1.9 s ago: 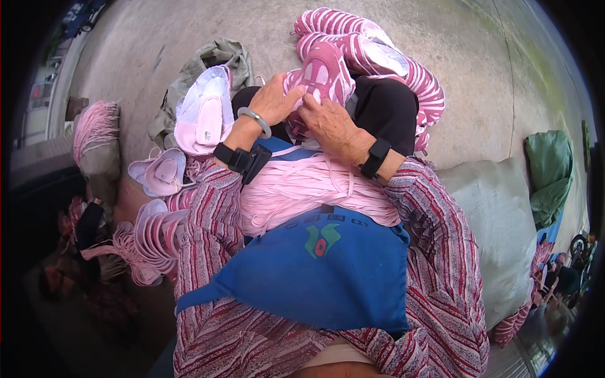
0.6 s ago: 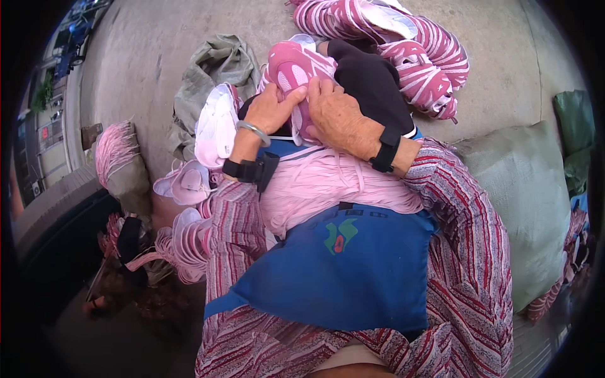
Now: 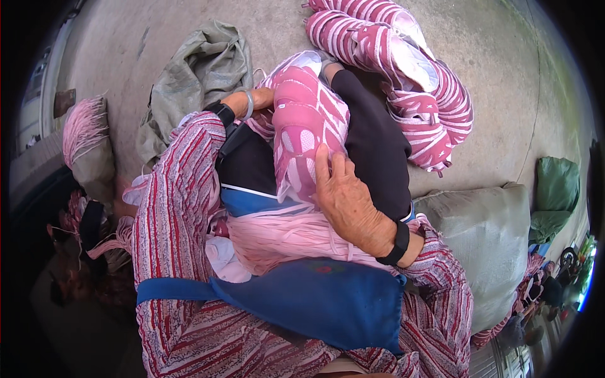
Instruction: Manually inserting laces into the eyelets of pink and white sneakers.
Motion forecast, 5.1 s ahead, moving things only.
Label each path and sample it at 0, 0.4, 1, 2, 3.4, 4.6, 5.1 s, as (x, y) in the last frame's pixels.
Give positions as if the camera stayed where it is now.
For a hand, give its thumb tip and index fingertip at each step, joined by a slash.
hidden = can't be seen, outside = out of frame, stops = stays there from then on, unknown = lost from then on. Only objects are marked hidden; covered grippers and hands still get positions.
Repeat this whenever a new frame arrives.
stack of pink and white sneaker uppers: (307, 123) (309, 128) (315, 123) (321, 118) (319, 154) stops
pink shoelace: hidden hidden hidden hidden hidden (162, 250) (49, 233)
left hand: (286, 101)/(286, 105) (289, 67)/(304, 78) (287, 59)/(297, 63) (303, 41)/(288, 39) (310, 175)/(315, 144) (58, 216)/(62, 226) unknown
right hand: (329, 187)/(328, 148) (331, 192)/(328, 156) (321, 163)/(356, 138) (325, 151)/(351, 127) (342, 173)/(340, 128) (452, 219)/(439, 200) (491, 111)/(482, 100)

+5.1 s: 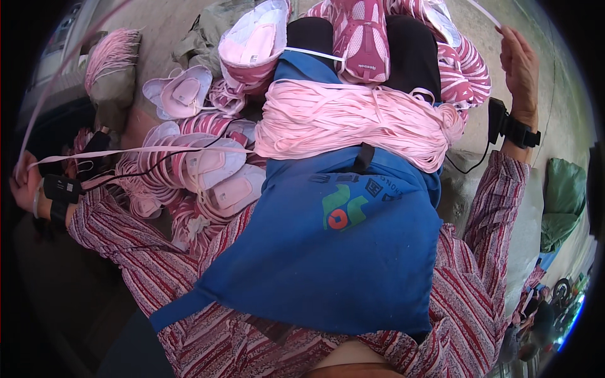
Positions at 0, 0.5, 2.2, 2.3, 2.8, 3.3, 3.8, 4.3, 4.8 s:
pink shoelace: (61, 66) (261, 66) (313, 53) (312, 54) (306, 48) (334, 51) (361, 65) stops
right hand: (505, 32)/(498, 26) outside (323, 103)/(328, 108) (322, 102)/(328, 107) (354, 101)/(352, 97) (409, 28)/(402, 22) (384, 34)/(382, 27) (379, 37)/(380, 36) (378, 32)/(376, 26)

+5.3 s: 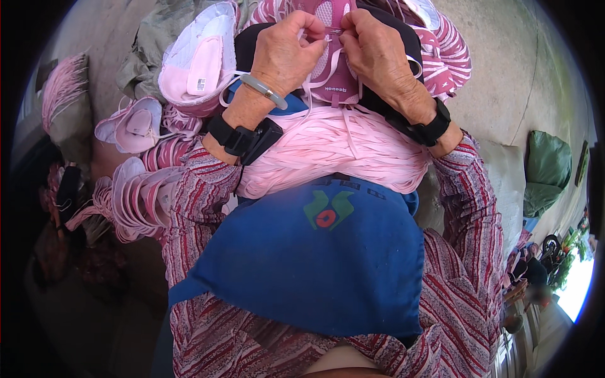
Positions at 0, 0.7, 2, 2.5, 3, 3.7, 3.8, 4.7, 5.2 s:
pink shoelace: (326, 74) (300, 81) (235, 84) (202, 92) (166, 104) (233, 69) (305, 24) (264, 59) (366, 84)
left hand: (323, 42)/(317, 32) (282, 31)/(289, 20) (309, 76)/(320, 71) unknown
right hand: (343, 35)/(347, 24) (310, 52)/(309, 54) (288, 58)/(290, 41) (361, 41)/(358, 35) (337, 40)/(329, 32) (330, 40)/(330, 23) (352, 31)/(337, 20) (336, 42)/(330, 34) (579, 152)/(589, 151)

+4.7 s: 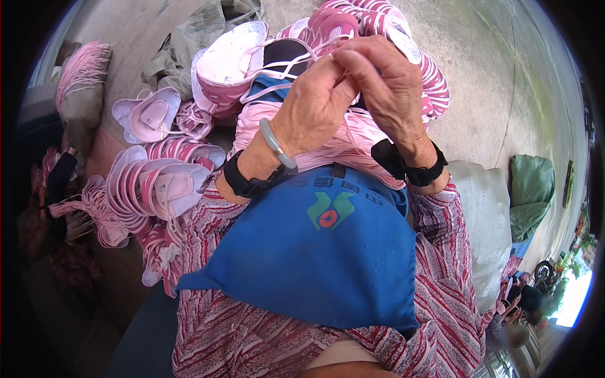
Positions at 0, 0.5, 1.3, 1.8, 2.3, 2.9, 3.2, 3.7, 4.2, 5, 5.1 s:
stack of pink and white sneaker uppers: (331, 31) (331, 31) (331, 31) (331, 31) (331, 31) (331, 31) (331, 31) (342, 70) (340, 69) (340, 53) (340, 53)
pink shoelace: (288, 64) (367, 43) (335, 64) (334, 59) (333, 61) (334, 62) (337, 60) (337, 59) (336, 56) (353, 54) (353, 56)
left hand: (346, 78)/(353, 72) (41, 146)/(35, 142) (313, 65)/(302, 66) (297, 46)/(300, 46) (306, 63)/(302, 64) (314, 51)/(310, 53) (322, 46)/(315, 46) (324, 64)/(320, 50) (323, 64)/(319, 48) (343, 63)/(335, 60) (344, 65)/(336, 61)
right hand: (344, 55)/(340, 50) (557, 148)/(567, 145) (362, 64)/(366, 63) (376, 65)/(371, 62) (359, 62)/(359, 56) (358, 62)/(359, 58) (359, 61)/(363, 65) (352, 66)/(357, 57) (352, 73)/(355, 58) (359, 78)/(358, 66) (358, 78)/(357, 66)

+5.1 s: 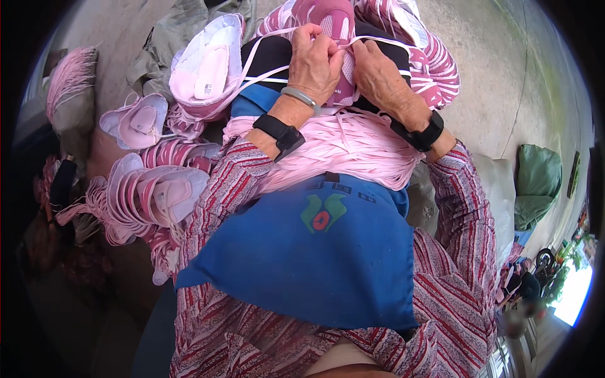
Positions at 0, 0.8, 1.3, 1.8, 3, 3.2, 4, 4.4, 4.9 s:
stack of pink and white sneaker uppers: (336, 43) (332, 36) (319, 35) (322, 39) (312, 46) (322, 68) stops
pink shoelace: (351, 43) (347, 43) (321, 42) (318, 41) (346, 35) (318, 44) (384, 143) (339, 143) (352, 109)
left hand: (341, 53)/(333, 49) (338, 55)/(329, 53) (316, 66)/(311, 43) (314, 56)/(311, 37) (308, 45)/(311, 36) (297, 47)/(291, 46) (391, 226)/(386, 226) (332, 58)/(356, 72) (361, 135)/(351, 138)
right hand: (357, 66)/(356, 53) (358, 67)/(353, 49) (335, 61)/(333, 54) (332, 64)/(327, 54) (315, 49)/(323, 49) (324, 76)/(328, 83) (376, 98)/(360, 111) (354, 214)/(347, 212) (333, 79)/(325, 91)

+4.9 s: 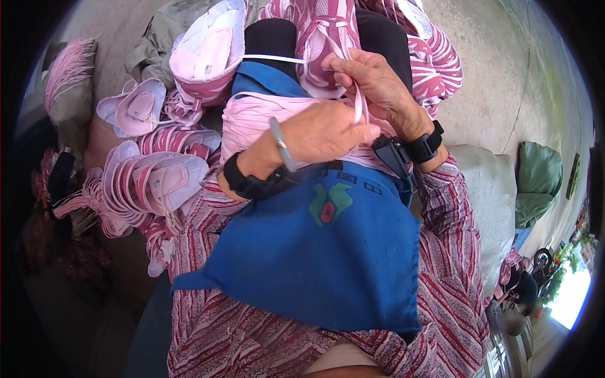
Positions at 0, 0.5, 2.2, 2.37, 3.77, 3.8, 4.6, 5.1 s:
pink shoelace: (357, 90) (365, 45) (333, 30) stops
left hand: (366, 116)/(356, 121) (315, 21)/(311, 18) (246, 101)/(271, 113) (116, 134)/(125, 137) (297, 38)/(291, 37) (296, 37)/(289, 38) (294, 36)/(287, 33) (294, 34)/(295, 29)
right hand: (338, 59)/(329, 71) (369, 51)/(351, 61) (391, 45)/(380, 51) (424, 44)/(416, 45) (374, 60)/(373, 52) (381, 54)/(380, 48) (366, 49)/(367, 45) (355, 34)/(353, 27)

